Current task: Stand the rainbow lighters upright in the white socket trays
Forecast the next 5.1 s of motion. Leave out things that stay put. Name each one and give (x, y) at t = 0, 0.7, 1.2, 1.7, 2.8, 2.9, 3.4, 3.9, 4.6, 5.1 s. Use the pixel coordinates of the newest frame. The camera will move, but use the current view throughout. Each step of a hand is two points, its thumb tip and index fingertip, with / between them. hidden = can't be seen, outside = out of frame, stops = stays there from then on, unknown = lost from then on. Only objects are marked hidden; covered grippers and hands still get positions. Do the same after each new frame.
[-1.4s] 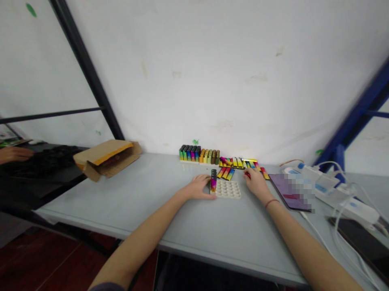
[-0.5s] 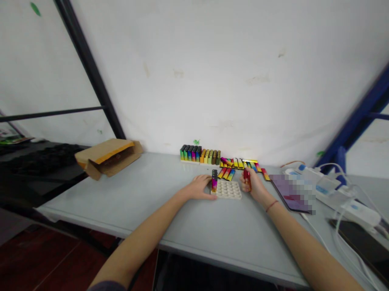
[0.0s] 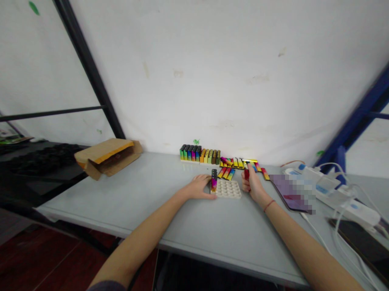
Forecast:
red and yellow rainbow lighter: (247, 175) (248, 177) (248, 178) (241, 177) (212, 191) stops
red and yellow rainbow lighter: (266, 175) (266, 175) (266, 175) (266, 175) (266, 175) (266, 175) (266, 175) (264, 174) (253, 180) (253, 180)
blue rainbow lighter: (258, 167) (258, 167) (258, 167) (258, 167) (258, 167) (258, 167) (258, 167) (250, 175) (245, 177) (245, 177)
red and yellow rainbow lighter: (226, 173) (226, 173) (226, 173) (226, 173) (226, 173) (226, 173) (235, 177) stops
right hand: (246, 163)/(244, 176) (250, 166)/(247, 178) (250, 168)/(247, 178) (238, 171)/(237, 176) (230, 173)/(224, 168) (231, 173)/(224, 168) (236, 171)/(233, 173) (248, 177)/(252, 177) (253, 164)/(248, 159) (250, 166)/(249, 166)

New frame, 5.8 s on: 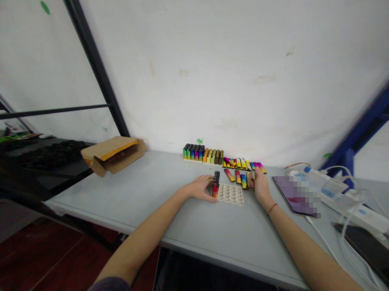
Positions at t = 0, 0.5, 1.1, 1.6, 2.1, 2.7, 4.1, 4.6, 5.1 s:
gold-topped yellow lighter: (253, 176) (254, 182) (254, 182) (254, 181) (224, 180) stops
right hand: (256, 165)/(253, 180) (255, 171)/(254, 184) (256, 171)/(256, 184) (256, 169)/(254, 183) (226, 181)/(226, 179) (237, 176)/(233, 168) (252, 169)/(253, 173) unknown

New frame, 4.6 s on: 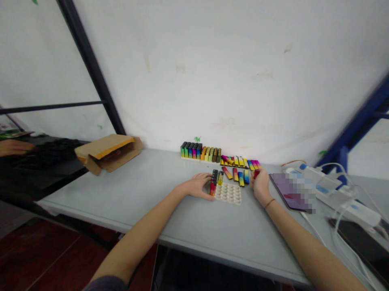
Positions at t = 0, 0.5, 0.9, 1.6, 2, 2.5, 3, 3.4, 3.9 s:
red and yellow rainbow lighter: (254, 174) (254, 176) (254, 177) (235, 178) (224, 179) (220, 182) stops

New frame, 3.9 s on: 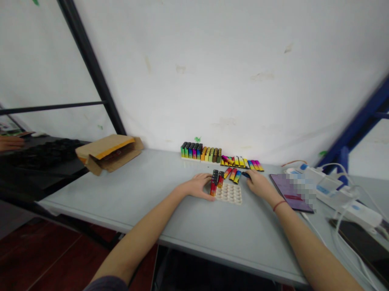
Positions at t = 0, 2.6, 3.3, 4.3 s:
blue rainbow lighter: (246, 175) (246, 175) (221, 183) (220, 184)
right hand: (248, 179)/(243, 176) (248, 168)/(244, 178) (223, 183)/(221, 179) (240, 177)/(241, 174)

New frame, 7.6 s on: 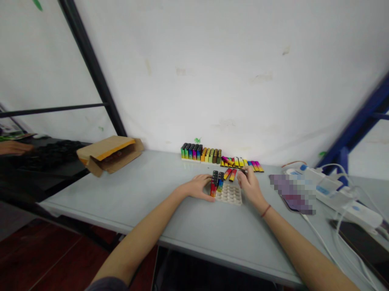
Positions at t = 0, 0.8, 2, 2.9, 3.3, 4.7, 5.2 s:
blue and yellow rainbow lighter: (243, 171) (220, 188) stops
red and yellow rainbow lighter: (233, 175) (233, 175) (241, 176) (247, 176) (250, 175) (244, 171) (223, 190)
right hand: (240, 172)/(237, 173) (220, 186)/(219, 181) (244, 178)/(243, 179) unknown

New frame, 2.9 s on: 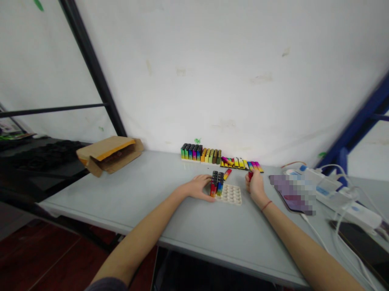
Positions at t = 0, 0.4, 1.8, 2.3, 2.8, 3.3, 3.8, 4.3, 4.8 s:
red and yellow rainbow lighter: (247, 176) (250, 176) (244, 171) (223, 190) (219, 192) stops
red and yellow rainbow lighter: (227, 174) (227, 174) (227, 174) (227, 174) (227, 174) (227, 174) (227, 174) (228, 174) (238, 174)

